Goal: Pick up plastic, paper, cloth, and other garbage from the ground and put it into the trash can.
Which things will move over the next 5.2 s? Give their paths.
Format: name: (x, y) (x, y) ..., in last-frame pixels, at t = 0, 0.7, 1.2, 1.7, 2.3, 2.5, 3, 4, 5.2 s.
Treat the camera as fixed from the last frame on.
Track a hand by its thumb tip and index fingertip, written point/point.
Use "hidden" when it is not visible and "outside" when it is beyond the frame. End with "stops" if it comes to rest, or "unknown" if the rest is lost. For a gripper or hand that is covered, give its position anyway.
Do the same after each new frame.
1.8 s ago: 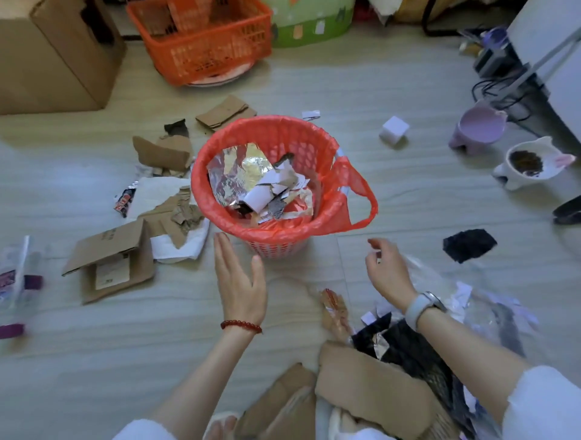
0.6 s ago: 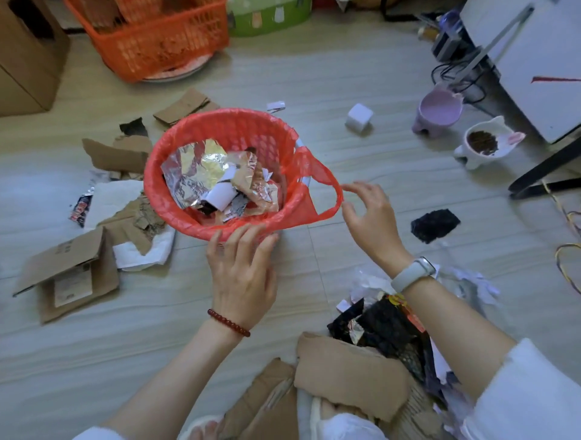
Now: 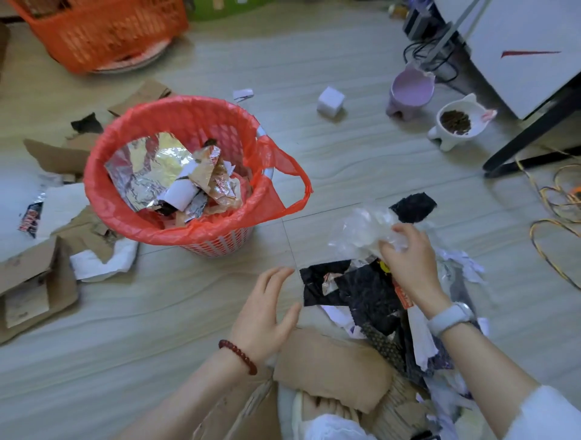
trash can with red liner: (182, 174) (182, 174) (182, 174) (202, 221) (209, 237) (211, 230) stops
crumpled translucent plastic bag: (368, 232) (207, 164) (140, 116) (212, 220) (235, 237) (219, 247) stops
black foil snack bag: (354, 289) (354, 289) (354, 289) (354, 289) (354, 289) (350, 281) (354, 270) (233, 196) (233, 196)
left hand: (302, 300)/(298, 264) (257, 167)/(237, 154) (156, 161)/(139, 180) (245, 231)/(223, 200) (263, 257)/(238, 196) (315, 261)/(307, 220) (291, 280)/(301, 251) (202, 235)/(206, 198) (360, 327)/(359, 300)
right hand: (383, 238)/(387, 223) (255, 217)/(243, 203) (290, 188)/(278, 170) (267, 249)/(268, 244) (309, 269)/(299, 233) (354, 267)/(357, 246) (344, 300)/(345, 274) (251, 238)/(246, 196) (424, 340)/(422, 312)

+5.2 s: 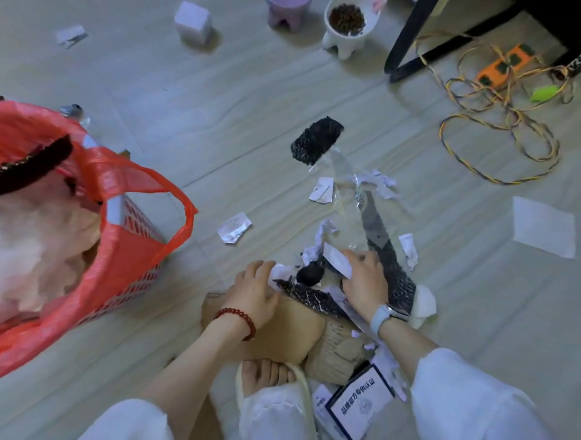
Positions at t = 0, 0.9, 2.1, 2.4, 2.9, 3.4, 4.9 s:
black bubble wrap strip with white paper: (322, 295) (359, 313) (25, 280) (45, 255) outside (64, 226) hidden
white and black paper scraps: (313, 254) (300, 246) outside outside outside outside hidden
left hand: (277, 288)/(274, 258) (329, 296)/(322, 273) outside outside outside outside (275, 326)/(281, 299)
right hand: (349, 277)/(344, 248) (382, 304)/(385, 268) outside (3, 165)/outside (2, 335)/outside (66, 286)/(41, 253) (351, 391)/(372, 355)

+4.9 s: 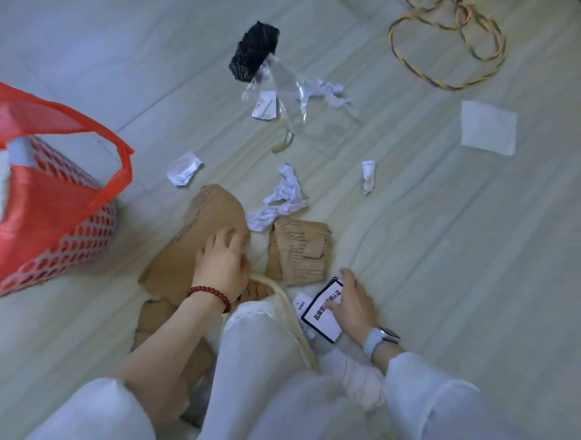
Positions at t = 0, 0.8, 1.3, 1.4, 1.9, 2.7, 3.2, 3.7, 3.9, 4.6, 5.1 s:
black-bordered card with white papers: (327, 310) (348, 343) (325, 335) (344, 321) (372, 210) (330, 214) (339, 190) (253, 93) outside outside outside
crumpled white paper: (280, 198) (280, 198) (280, 198) (280, 198) (241, 174) (243, 191) (225, 178) (102, 50) outside hidden hidden
torn corrugated cardboard piece: (300, 251) (300, 251) (300, 251) (300, 251) (285, 187) (286, 154) stops
left hand: (241, 255)/(244, 231) (235, 246)/(237, 224) (218, 267)/(210, 238) (217, 267)/(210, 240) (225, 220)/(221, 197) (254, 192)/(236, 151) (203, 178)/(213, 174) outside outside outside outside
right hand: (323, 300)/(339, 269) (345, 315)/(333, 298) (341, 351)/(326, 325) (346, 305)/(335, 289) (385, 197)/(385, 194) (335, 195)/(336, 188) (348, 172)/(347, 168) (266, 59)/(253, 44) outside outside (24, 264)/outside

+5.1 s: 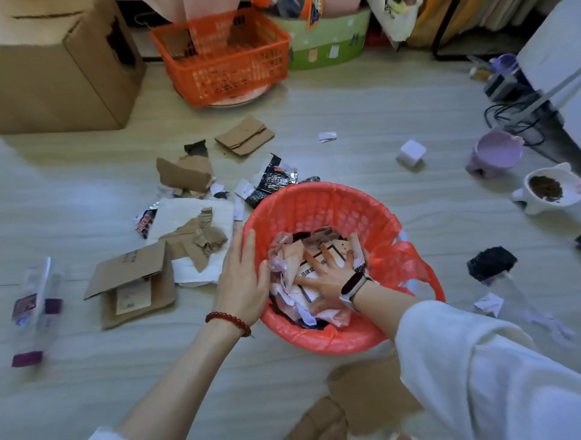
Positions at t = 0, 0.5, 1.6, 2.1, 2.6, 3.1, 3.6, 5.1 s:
black-bordered card with white papers: (320, 265) (329, 258) stops
colorful foil snack wrapper: outside outside outside outside (528, 334) (529, 338) (580, 391) outside
clear plastic sleeve with paper bits: (522, 313) (522, 313) (522, 313) (522, 313) (519, 312) (541, 352) (559, 388) outside
small black bubble wrap piece: (491, 263) (491, 263) (491, 263) (491, 263) (491, 263) (497, 263) (508, 295) (555, 244)
left hand: (266, 256)/(252, 223) (299, 257)/(297, 233) (484, 390)/(479, 370) (503, 337)/(506, 322) (509, 368)/(501, 362) (491, 285)/(490, 269) (489, 296)/(491, 294) (544, 218)/(540, 225)
right hand: (305, 314)/(290, 276) (339, 292)/(325, 254) outside outside/(577, 373) (507, 309)/(537, 291) (512, 348)/(532, 321) (568, 382)/(577, 378) outside

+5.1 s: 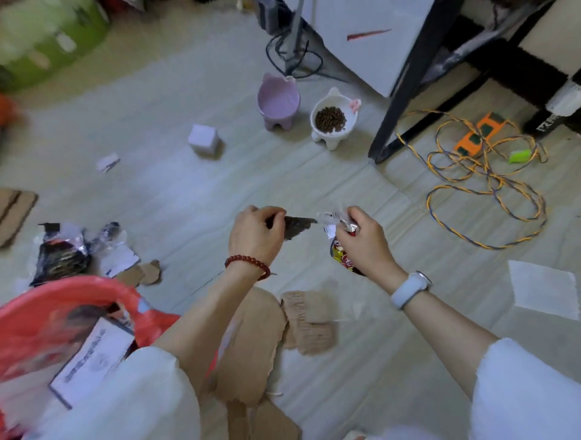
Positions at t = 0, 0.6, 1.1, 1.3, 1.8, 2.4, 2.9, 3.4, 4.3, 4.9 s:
colorful foil snack wrapper: (343, 249) (83, 391) (113, 374) (118, 375) (112, 370) stops
clear plastic sleeve with paper bits: (334, 223) (6, 367) (67, 345) (72, 344) (42, 351) stops
small black bubble wrap piece: (294, 226) (1, 432) (25, 438) stops
white square foil sheet: (544, 289) (544, 289) (544, 289) (544, 289) (544, 289) (544, 289) (544, 289) (544, 289) (522, 263) outside
left hand: (274, 207)/(282, 208) outside outside/(20, 421) outside/(44, 433) outside unknown
right hand: (333, 221)/(340, 228) (51, 372)/(71, 318) outside/(64, 392) (93, 436)/(70, 390) outside unknown

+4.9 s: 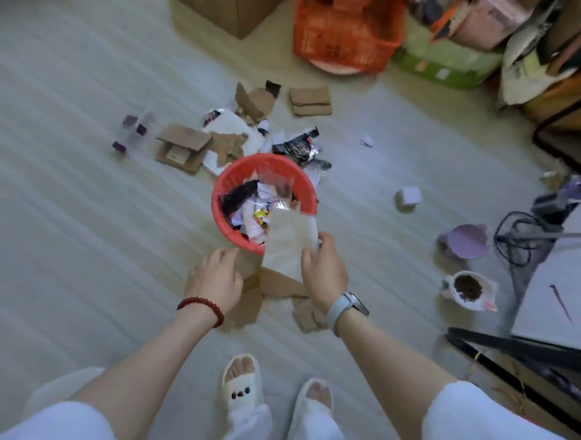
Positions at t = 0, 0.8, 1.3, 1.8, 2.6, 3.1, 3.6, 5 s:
trash can with red liner: (264, 203) (264, 203) (264, 203) (264, 203) (264, 203) (264, 203) (239, 207) (180, 53)
white square foil sheet: (290, 243) (256, 212) (248, 214) stops
fried-egg plush stool: (59, 390) (59, 390) (59, 390) outside (43, 409) stops
red plastic and white paper scrap: (140, 389) (140, 389) (133, 393) (126, 397) (170, 301) (273, 202) (265, 201) (265, 201)
left hand: (235, 270)/(236, 246) (227, 248)/(223, 229) (159, 406)/(125, 397) (83, 403)/(60, 401) (156, 371)/(148, 361) (243, 235)/(240, 213) (214, 265)/(208, 252) (347, 29)/(338, 33)
right hand: (308, 247)/(315, 233) (257, 227)/(256, 221) (175, 341)/(163, 339) (163, 375)/(139, 382) (184, 295)/(187, 294) (276, 206)/(275, 199) (280, 217)/(289, 191) (440, 51)/(419, 54)

